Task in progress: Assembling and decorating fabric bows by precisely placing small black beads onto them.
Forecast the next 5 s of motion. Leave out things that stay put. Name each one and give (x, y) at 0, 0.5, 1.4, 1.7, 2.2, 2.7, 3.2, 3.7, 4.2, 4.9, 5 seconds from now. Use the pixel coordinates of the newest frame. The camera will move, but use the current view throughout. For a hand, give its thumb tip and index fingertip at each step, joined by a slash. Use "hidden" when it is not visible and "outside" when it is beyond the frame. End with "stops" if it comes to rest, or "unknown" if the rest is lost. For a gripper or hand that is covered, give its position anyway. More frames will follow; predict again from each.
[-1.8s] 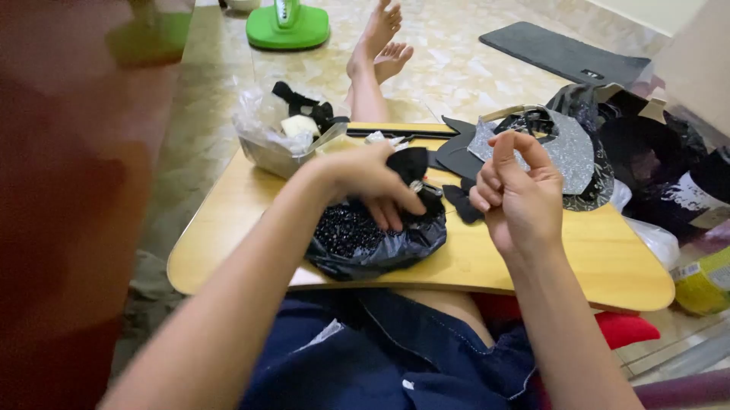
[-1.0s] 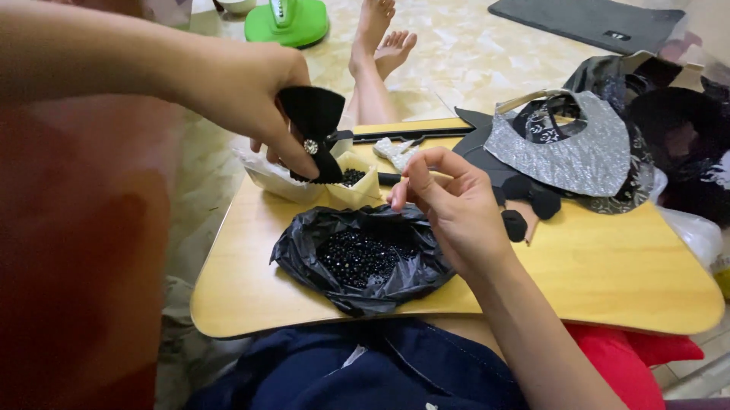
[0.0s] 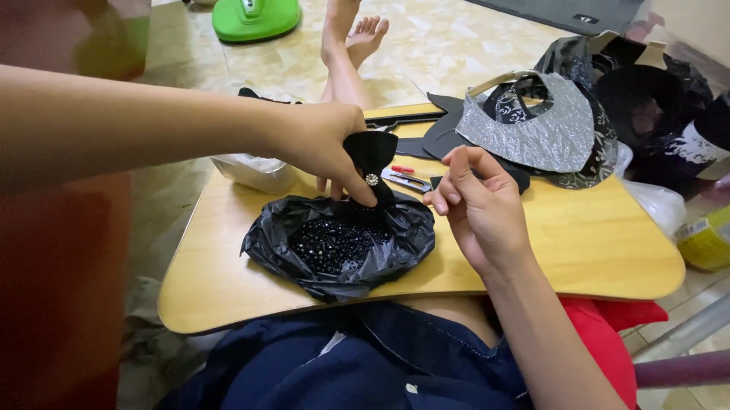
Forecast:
black fabric bow with rhinestone: (372, 172) (352, 153) (345, 134) (347, 161) (329, 151) (359, 149) (358, 147) (347, 133) (367, 125) (390, 158) (389, 164)
left hand: (365, 204)/(349, 189) (350, 188)/(334, 174) (341, 170)/(323, 167) (340, 192)/(326, 186) (326, 186)/(311, 181) (349, 179)/(347, 169) (351, 176)/(351, 160) (339, 163)/(332, 155) (361, 156)/(352, 144) (387, 190)/(380, 179) (388, 197)/(375, 176)
right hand: (460, 148)/(448, 161) (443, 140)/(431, 155) (437, 139)/(422, 150) (441, 147)/(432, 153) (423, 158)/(408, 158) (459, 145)/(447, 141) (443, 157)/(431, 155) (444, 147)/(430, 143) (458, 144)/(443, 141) (468, 156)/(451, 163) (437, 174)/(435, 168)

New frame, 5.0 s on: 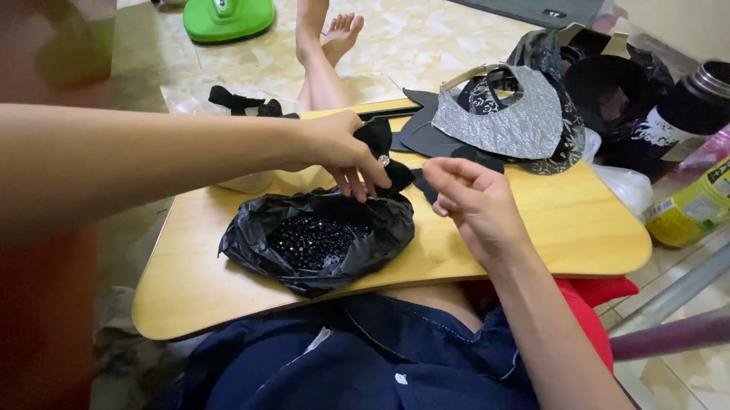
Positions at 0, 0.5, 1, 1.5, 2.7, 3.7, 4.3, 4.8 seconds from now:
black fabric bow with rhinestone: (383, 157) (394, 163) (391, 160) (383, 162) (366, 165) stops
left hand: (383, 187)/(371, 169) (395, 197)/(380, 187) (411, 205)/(387, 203) (399, 204)/(383, 199) (381, 205)/(366, 192) (382, 203)/(366, 199) stops
right hand: (427, 164)/(425, 160) (424, 185)/(426, 184) (420, 184)/(424, 183) (420, 164)/(423, 164) (432, 164)/(419, 164) (430, 168)/(419, 166) (431, 169)/(420, 168) (436, 166)/(423, 166)

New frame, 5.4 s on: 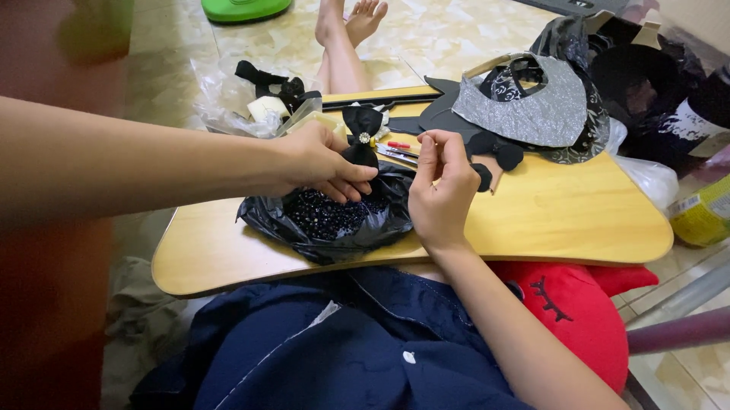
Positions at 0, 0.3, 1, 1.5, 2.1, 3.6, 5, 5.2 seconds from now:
left hand: (372, 177)/(356, 167) (371, 177)/(352, 161) (373, 175)/(363, 171) stops
right hand: (432, 137)/(419, 137) (433, 137)/(420, 137) (433, 137)/(421, 139) (435, 138)/(423, 138) (435, 137)/(422, 138) (440, 140)/(427, 142) (445, 138)/(432, 141) (446, 138)/(434, 141)

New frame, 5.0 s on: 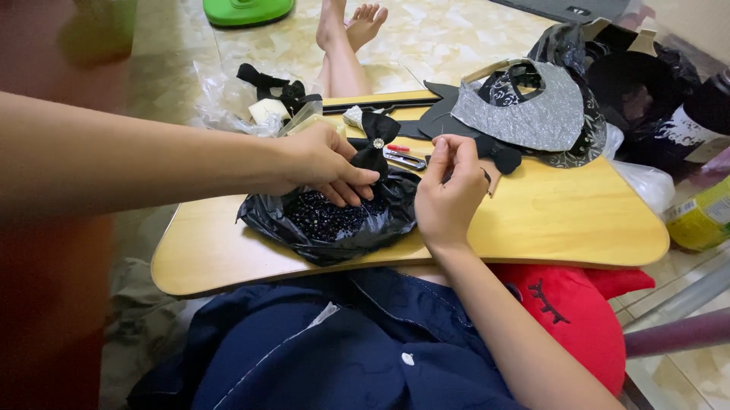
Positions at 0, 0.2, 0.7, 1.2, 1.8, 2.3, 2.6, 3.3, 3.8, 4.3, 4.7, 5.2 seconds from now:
black fabric bow with rhinestone: (376, 143) (376, 143) (377, 145) (382, 141) (398, 138) (404, 140) (405, 140) (403, 142) (407, 140) (405, 141) (401, 143) (407, 144)
left hand: (374, 181)/(364, 176) (374, 181)/(365, 179) (374, 180)/(353, 160) (376, 176)/(364, 165) (379, 167)/(376, 173) (377, 163)/(374, 171) (376, 164)/(373, 170) (370, 162)/(366, 164) (353, 145)/(353, 168) (331, 185)/(316, 189) (293, 173)/(294, 179) (299, 177)/(300, 184)
right hand: (446, 141)/(433, 144) (447, 141)/(435, 144) (440, 125)/(430, 129) (380, 172)/(386, 164) (401, 158)/(399, 161) (409, 160)/(407, 163) (408, 159)/(409, 163) (409, 163)/(410, 167) (411, 160)/(413, 163) (407, 160)/(409, 165) (404, 161)/(405, 165) (411, 165)/(412, 168)

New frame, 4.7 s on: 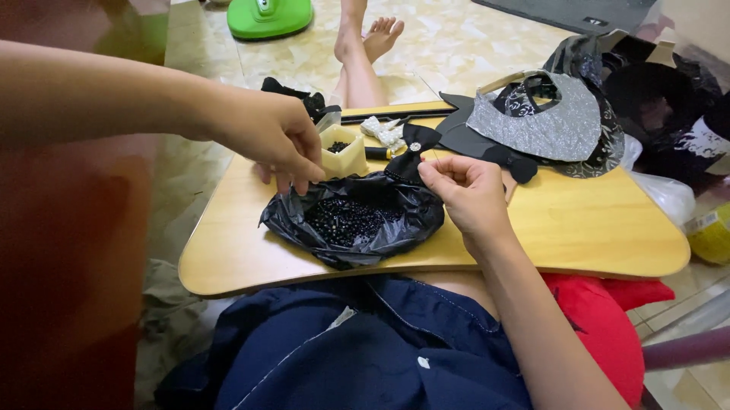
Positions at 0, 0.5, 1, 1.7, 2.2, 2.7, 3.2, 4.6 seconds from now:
black fabric bow with rhinestone: (413, 149) (419, 150) (417, 152) (384, 148) (383, 149) (384, 152) (383, 154) (402, 157)
left hand: (310, 179)/(310, 184) (316, 183)/(316, 189) (332, 176)/(328, 180) (397, 192)/(381, 179) (395, 199)/(382, 191) (390, 199)/(379, 194) (389, 200)/(381, 200) (388, 187)/(376, 189)
right hand: (416, 167)/(417, 171) (423, 171)/(424, 173) (424, 172)/(424, 176) (391, 169)/(393, 170) (389, 168)/(389, 170) (400, 163)/(401, 164) (438, 147)/(424, 148) (403, 164)/(412, 164)

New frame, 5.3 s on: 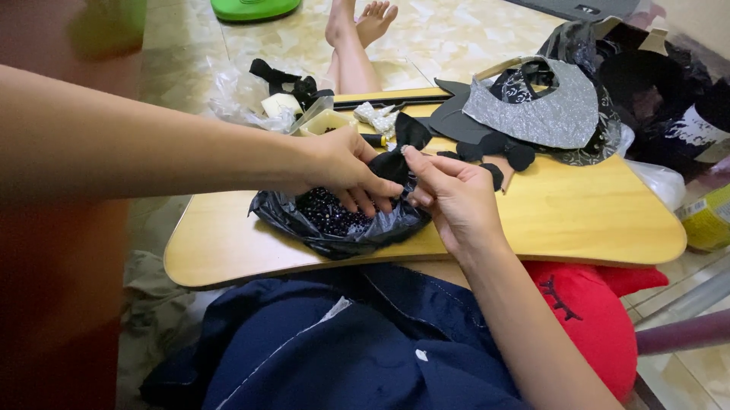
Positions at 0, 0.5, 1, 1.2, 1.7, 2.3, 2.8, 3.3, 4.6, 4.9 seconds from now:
black fabric bow with rhinestone: (401, 149) (404, 155) (402, 153) (402, 154) (417, 146) (413, 149) (447, 151) (429, 156) (427, 161) (422, 162)
left hand: (395, 198)/(386, 196) (394, 214)/(391, 191) (396, 207)/(387, 197) (397, 206)/(384, 197) (397, 196)/(384, 194) (398, 192)/(393, 183) (426, 184)/(418, 185) (338, 162)/(332, 164) (344, 207)/(339, 204) (333, 193)/(335, 195)
right hand: (407, 150)/(406, 156) (394, 162)/(399, 165) (390, 163)/(392, 167) (389, 163)/(392, 167) (406, 154)/(411, 160) (404, 159)/(410, 164) (435, 160)/(444, 169) (419, 170)/(425, 174) (418, 173)/(424, 178) (412, 176)/(420, 180)

